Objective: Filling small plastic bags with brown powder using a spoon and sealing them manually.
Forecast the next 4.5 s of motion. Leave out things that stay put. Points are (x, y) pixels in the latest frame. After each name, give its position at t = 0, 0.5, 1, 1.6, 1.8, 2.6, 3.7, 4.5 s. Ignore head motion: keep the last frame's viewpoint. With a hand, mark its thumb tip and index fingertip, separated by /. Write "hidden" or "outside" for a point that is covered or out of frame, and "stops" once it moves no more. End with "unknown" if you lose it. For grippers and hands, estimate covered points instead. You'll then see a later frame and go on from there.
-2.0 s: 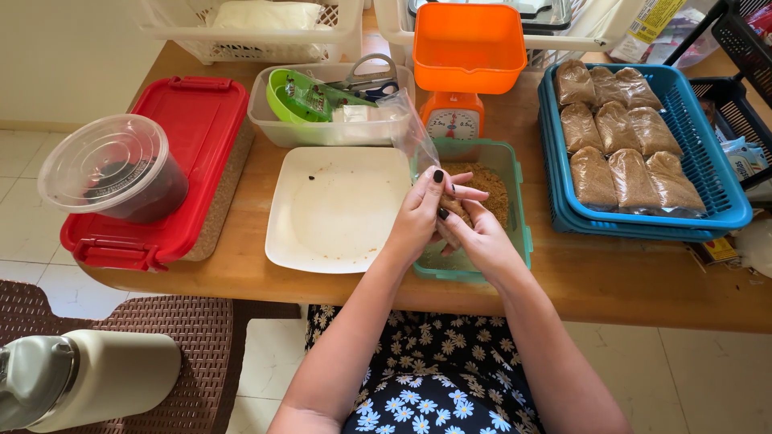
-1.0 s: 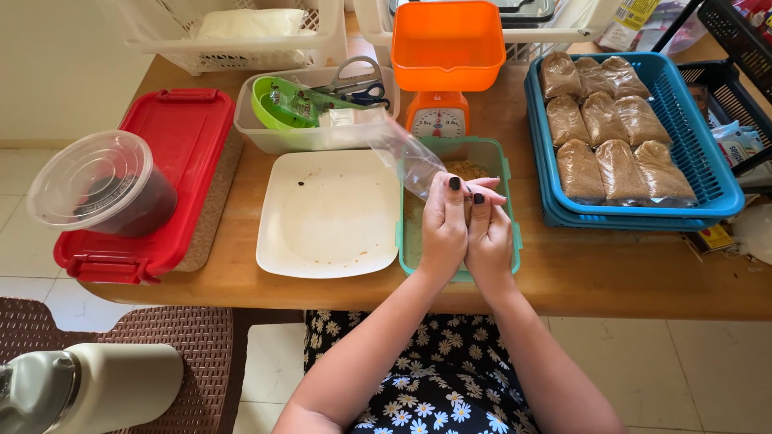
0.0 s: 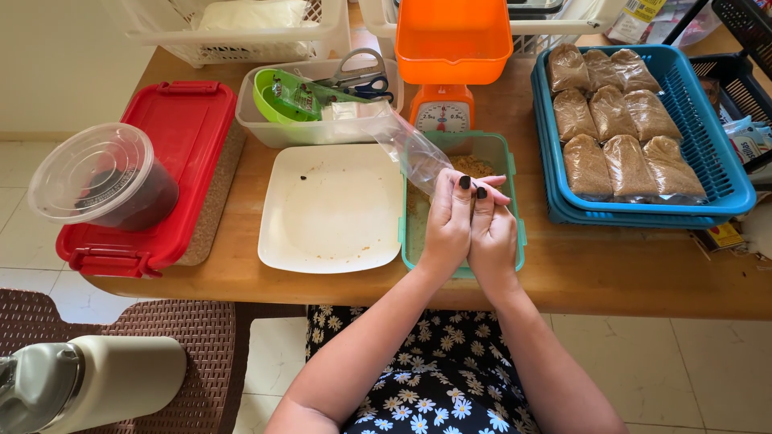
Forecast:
small clear plastic bag of brown powder: (434, 171) (436, 168) (435, 168) (435, 170) (435, 170) (417, 187) (411, 265) (404, 245)
left hand: (465, 179)/(477, 194) (466, 178)/(477, 193) (463, 178)/(477, 193) (465, 180)/(478, 194) (463, 180)/(476, 194) (401, 152)/(423, 172) (431, 262)/(425, 289) (392, 213)/(407, 235)
right hand: (482, 187)/(467, 207) (478, 187)/(467, 202) (475, 186)/(465, 195) (473, 188)/(465, 190) (472, 188)/(465, 188) (470, 208)/(461, 180) (540, 166)/(452, 148) (475, 208)/(428, 141)

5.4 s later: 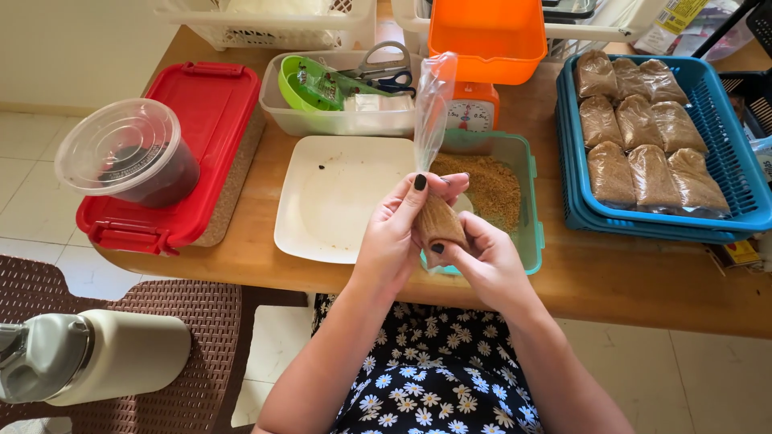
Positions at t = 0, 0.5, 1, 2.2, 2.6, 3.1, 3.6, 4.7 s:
left hand: (423, 178)/(441, 187) (427, 174)/(444, 177) (416, 173)/(435, 174) (436, 196)/(456, 203) (438, 200)/(455, 210) (441, 204)/(457, 214) (438, 207)/(455, 216) (423, 195)/(433, 216)
right hand: (432, 248)/(434, 244) (439, 254)/(442, 251) (444, 256)/(440, 243) (450, 227)/(456, 192) (452, 228)/(453, 201) (446, 233)/(456, 202) (444, 235)/(453, 204) (450, 252)/(450, 256)

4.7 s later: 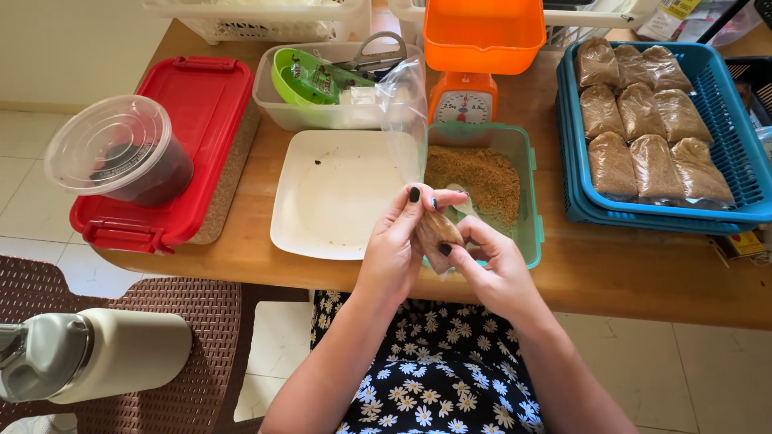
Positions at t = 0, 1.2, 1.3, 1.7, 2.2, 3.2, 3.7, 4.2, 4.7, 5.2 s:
small clear plastic bag of brown powder: (435, 224) (445, 224) (446, 225) (432, 221) (428, 220) (450, 223) (462, 234) (455, 229) (450, 203) (449, 208)
left hand: (418, 190)/(429, 211) (440, 196)/(460, 212) (438, 195)/(459, 211) (413, 179)/(424, 196) (399, 178)/(411, 193) (435, 196)/(447, 216) (456, 204)/(477, 223) (452, 203)/(469, 228) (448, 229)/(470, 248) (448, 239)/(470, 257)
right hand: (447, 247)/(447, 252) (427, 258)/(434, 257) (429, 254)/(438, 259) (442, 259)/(446, 261) (440, 259)/(454, 262) (455, 232)/(442, 229) (441, 245)/(454, 234) (468, 227)/(452, 247) (472, 243)/(458, 263) (471, 251)/(454, 266)

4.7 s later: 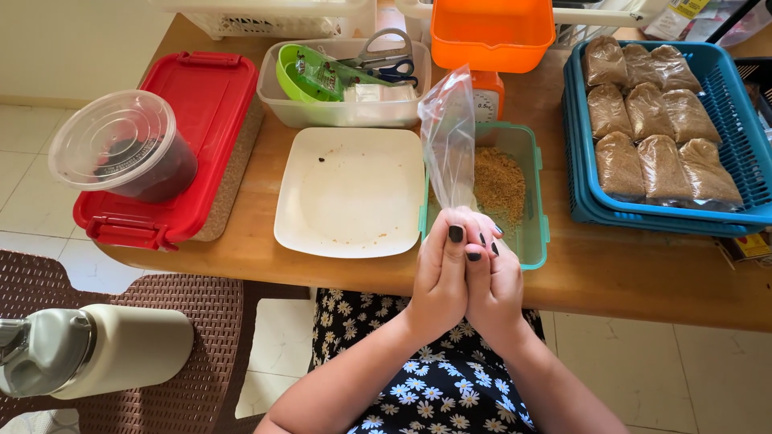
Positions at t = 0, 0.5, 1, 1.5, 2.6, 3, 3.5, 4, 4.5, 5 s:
small clear plastic bag of brown powder: (457, 203) (456, 208) (455, 208) (454, 208) (484, 230) (473, 243) (458, 260) (435, 259) (439, 240) (537, 239)
left hand: (456, 229)/(478, 249) (456, 239)/(478, 258) (453, 236)/(476, 255) (453, 235)/(475, 254) (468, 242)/(475, 273) (459, 257)/(462, 287) (445, 278)/(440, 303) (419, 259)/(410, 279) (422, 241)/(441, 246) (529, 200)/(547, 189)
right hand: (478, 243)/(463, 263) (477, 251)/(460, 266) (477, 250)/(457, 261) (475, 248)/(454, 261) (469, 252)/(462, 273) (492, 221)/(474, 236) (634, 156)/(612, 154) (424, 271)/(441, 241) (502, 228)/(510, 237) (441, 199)/(427, 190)

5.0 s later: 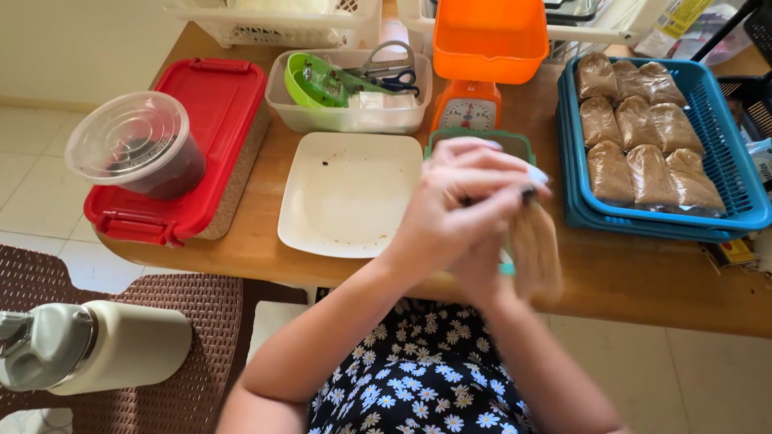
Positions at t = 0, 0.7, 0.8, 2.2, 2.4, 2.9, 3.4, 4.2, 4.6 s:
small clear plastic bag of brown powder: (533, 235) (448, 221) (458, 227) (463, 222) (464, 225) (457, 223) (465, 227) (446, 250) (453, 236)
left hand: (525, 197)/(542, 187) (421, 209)/(460, 204) (444, 217)/(466, 210) (450, 219)/(481, 207) (462, 222)/(478, 214) (473, 198)/(482, 181) (473, 170)/(478, 128) (449, 159)/(441, 101) (453, 254)/(456, 219)
right hand: (443, 197)/(430, 189) (485, 187)/(486, 212) (487, 188)/(486, 216) (486, 203)/(500, 178) (486, 204)/(499, 179) (469, 205)/(469, 198) (471, 193)/(459, 199) (444, 224)/(442, 228) (457, 209)/(459, 204)

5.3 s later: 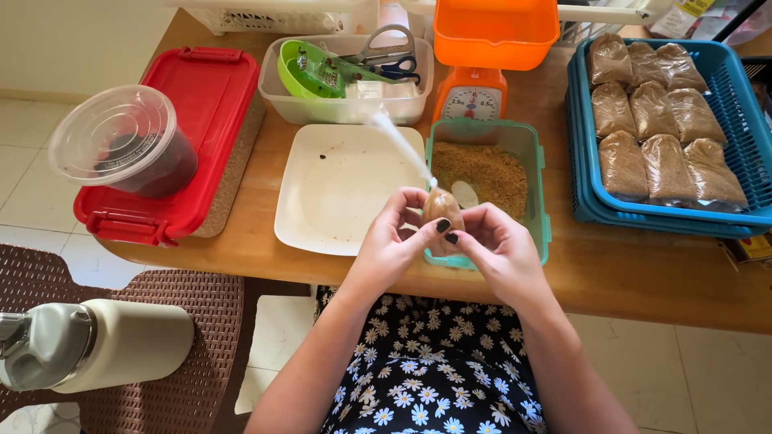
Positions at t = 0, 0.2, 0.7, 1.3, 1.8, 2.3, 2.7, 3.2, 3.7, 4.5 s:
small clear plastic bag of brown powder: (442, 210) (441, 216) (442, 218) (450, 203) (455, 209) (455, 226) (453, 231) (452, 247) (455, 257) (453, 257)
left hand: (442, 225)/(434, 204) (454, 224)/(451, 210) (465, 230)/(460, 195) (458, 216)/(456, 203) (452, 229)/(459, 223) (448, 227)/(452, 235) (443, 223)/(449, 214) (453, 239)/(446, 217) (459, 251)/(453, 238) (461, 238)/(475, 223)
right hand: (447, 236)/(443, 223) (455, 240)/(454, 230) (452, 237)/(454, 235) (453, 238)/(457, 242) (465, 233)/(466, 238) (465, 234)/(468, 250) (456, 244)/(455, 234) (476, 232)/(463, 222) (475, 227)/(470, 231) (474, 216)/(473, 218)

